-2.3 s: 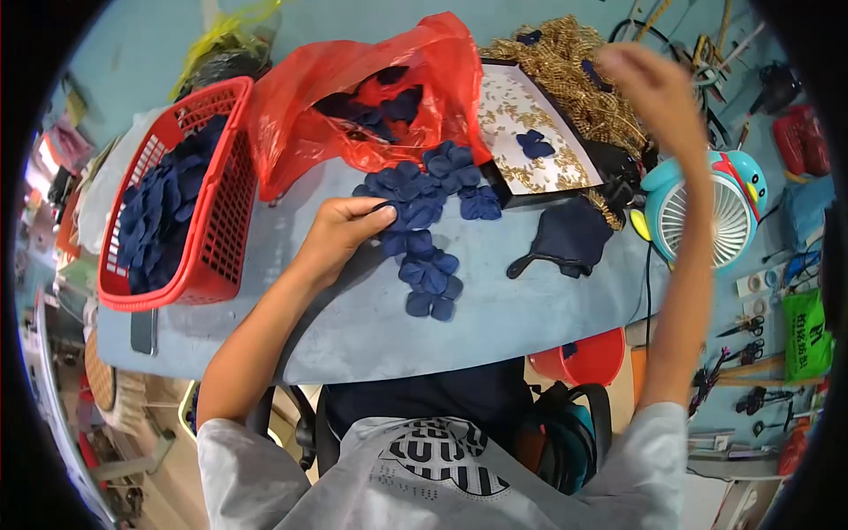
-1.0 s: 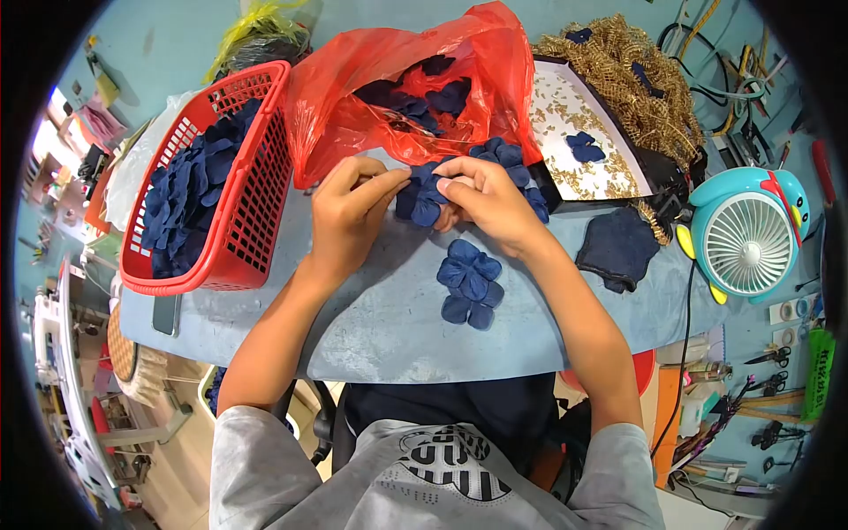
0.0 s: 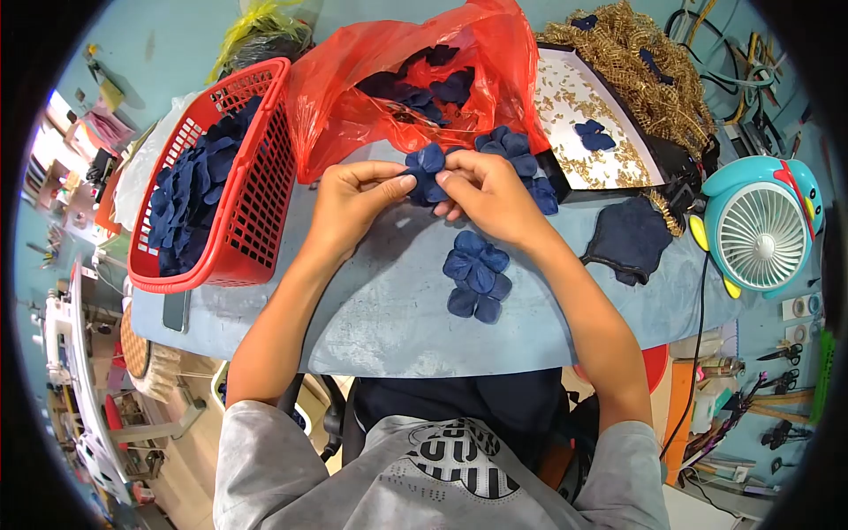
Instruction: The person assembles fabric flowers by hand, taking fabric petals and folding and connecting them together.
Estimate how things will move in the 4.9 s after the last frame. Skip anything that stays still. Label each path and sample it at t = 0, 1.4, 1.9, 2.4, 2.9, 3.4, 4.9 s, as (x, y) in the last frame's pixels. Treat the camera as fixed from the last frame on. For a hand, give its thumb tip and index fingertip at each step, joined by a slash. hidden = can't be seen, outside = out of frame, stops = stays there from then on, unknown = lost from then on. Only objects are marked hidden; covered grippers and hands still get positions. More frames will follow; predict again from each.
navy fabric flower: (427, 175) (426, 187) (422, 204) (428, 190) (411, 196) (433, 185) (430, 156)
navy fabric petal piece: hidden hidden hidden (336, 156) (196, 187) (374, 201) hidden
left hand: (410, 185)/(412, 175) (415, 191)/(413, 174) (421, 209)/(422, 197) (297, 168)/(290, 154) (219, 170)/(190, 199) (348, 162)/(363, 191) (445, 191)/(434, 150)
right hand: (442, 175)/(434, 183) (432, 181)/(429, 188) (426, 194)/(425, 208) (438, 174)/(435, 187) (439, 183)/(421, 190) (465, 165)/(437, 172) (451, 161)/(421, 160)

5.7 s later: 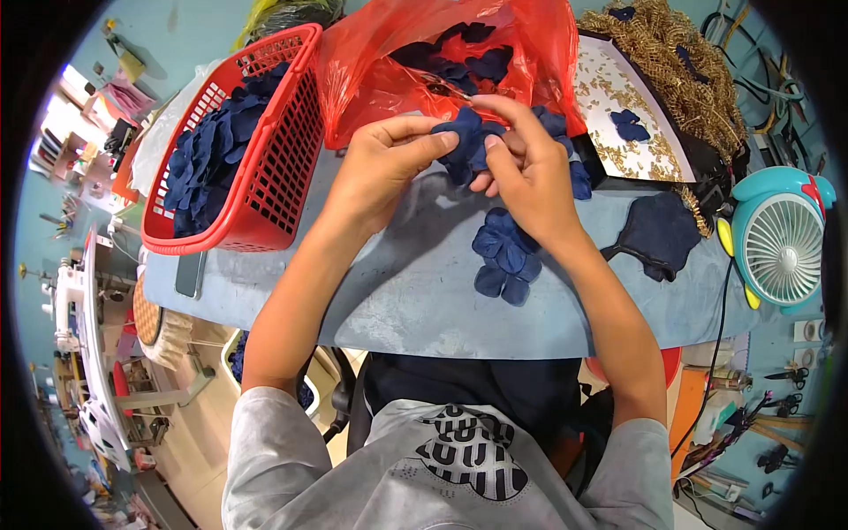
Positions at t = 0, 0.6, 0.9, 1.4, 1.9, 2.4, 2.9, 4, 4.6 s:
navy fabric flower: (466, 144) (475, 132) (512, 129) (483, 139) (496, 113) (460, 137) (490, 148) (465, 135) (481, 150)
navy fabric petal piece: hidden (437, 129) (342, 88) (450, 159) (220, 94) hidden hidden hidden hidden
left hand: (450, 140)/(453, 131) (413, 101)/(423, 101) (345, 81)/(358, 83) (453, 140)/(452, 141) (215, 79)/(205, 67) (337, 22)/outside (486, 155)/(481, 129) (186, 60)/(172, 56) (492, 156)/(485, 130)
right hand: (492, 142)/(475, 116) (512, 130)/(498, 134) (536, 118)/(524, 121) (495, 134)/(484, 114) (502, 123)/(505, 111) (484, 136)/(477, 145) (494, 124)/(491, 161) (490, 136)/(482, 155) (499, 118)/(491, 154)

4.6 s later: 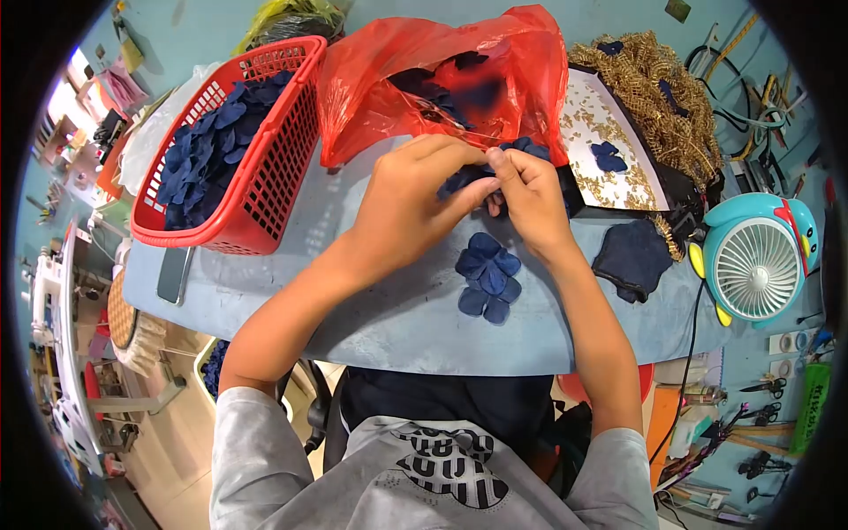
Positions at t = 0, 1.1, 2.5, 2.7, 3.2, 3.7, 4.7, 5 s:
navy fabric flower: (474, 179) (471, 185) (501, 151) (520, 144) (519, 149) (536, 146) (461, 183) (485, 184)
navy fabric petal piece: hidden hidden (465, 172) (466, 175) (448, 123) (491, 198) hidden hidden
left hand: (485, 185)/(480, 161) (473, 197)/(478, 165) (463, 157)/(466, 154) (462, 161)/(460, 159) (414, 105)/(410, 118) (478, 175)/(482, 162) (426, 113)/(425, 89) (471, 164)/(472, 136)
right hand: (492, 150)/(481, 183) (473, 168)/(474, 196) (540, 134)/(491, 139) (554, 130)/(501, 134) (558, 130)/(514, 137) (568, 128)/(531, 144) (484, 172)/(470, 175) (496, 156)/(495, 181)

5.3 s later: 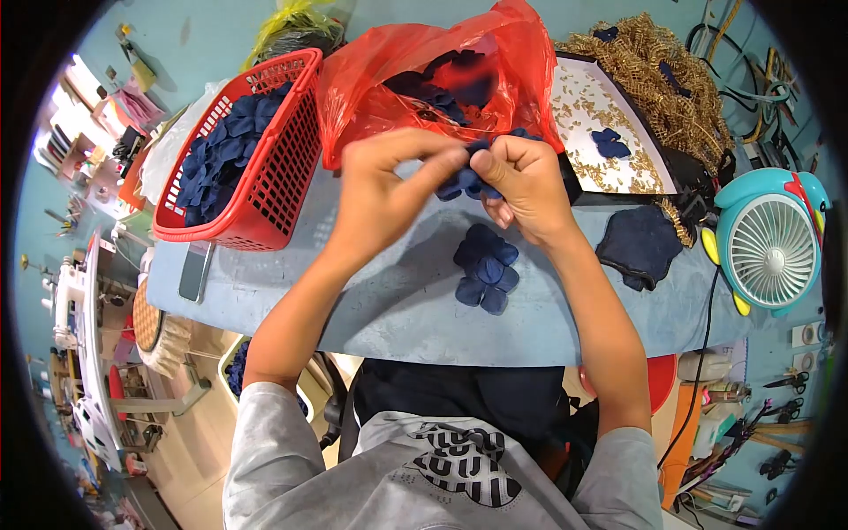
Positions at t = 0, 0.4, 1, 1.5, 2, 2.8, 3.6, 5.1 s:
navy fabric flower: (469, 175) (443, 202) hidden hidden hidden hidden hidden hidden
stack of navy fabric petals: (485, 254) (485, 254) (485, 252) (473, 185) (454, 165) (475, 173) (469, 164) (461, 164)
left hand: (445, 153)/(446, 141) (407, 208)/(416, 204) (206, 56)/(194, 47) (468, 155)/(466, 128) (448, 173)/(455, 127) (467, 184)/(466, 150) (450, 162)/(448, 161) (447, 162)/(438, 140)
right hand: (476, 153)/(488, 181) (445, 186)/(440, 189) (478, 243)/(473, 221) (481, 161)/(476, 161) (469, 175)/(469, 179) (476, 150)/(482, 180) (467, 153)/(474, 176) (467, 150)/(476, 173)

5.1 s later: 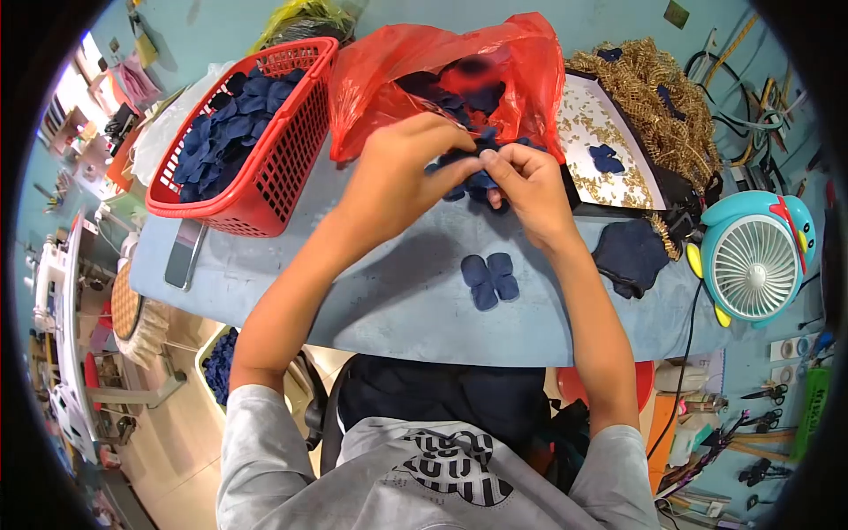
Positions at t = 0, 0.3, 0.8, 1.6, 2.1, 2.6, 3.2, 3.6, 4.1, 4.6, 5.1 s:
stack of navy fabric petals: (477, 166) (487, 169) (476, 185) (491, 172) (481, 208) (467, 203) (471, 191) (467, 190) (456, 208) (479, 187) (485, 182)
navy fabric petal piece: hidden hidden hidden (408, 123) (452, 176) (437, 173) (363, 118) (319, 101) (261, 83) hidden hidden
left hand: (468, 163)/(462, 141) (479, 191)/(475, 156) (463, 182)/(455, 178) (399, 108)/(391, 90) (454, 190)/(433, 163) (454, 176)/(431, 154) (348, 100)/(342, 88) (241, 63)/(219, 53) (242, 71)/(234, 72) (465, 145)/(455, 112) (471, 177)/(470, 155)
right hand: (485, 153)/(489, 176) (489, 153)/(497, 186) (476, 164)/(477, 189) (513, 147)/(508, 171) (489, 180)/(483, 177) (478, 182)/(470, 163) (489, 173)/(484, 157) (480, 178)/(473, 159) (460, 195)/(455, 183) (490, 159)/(483, 146) (482, 163)/(496, 142)

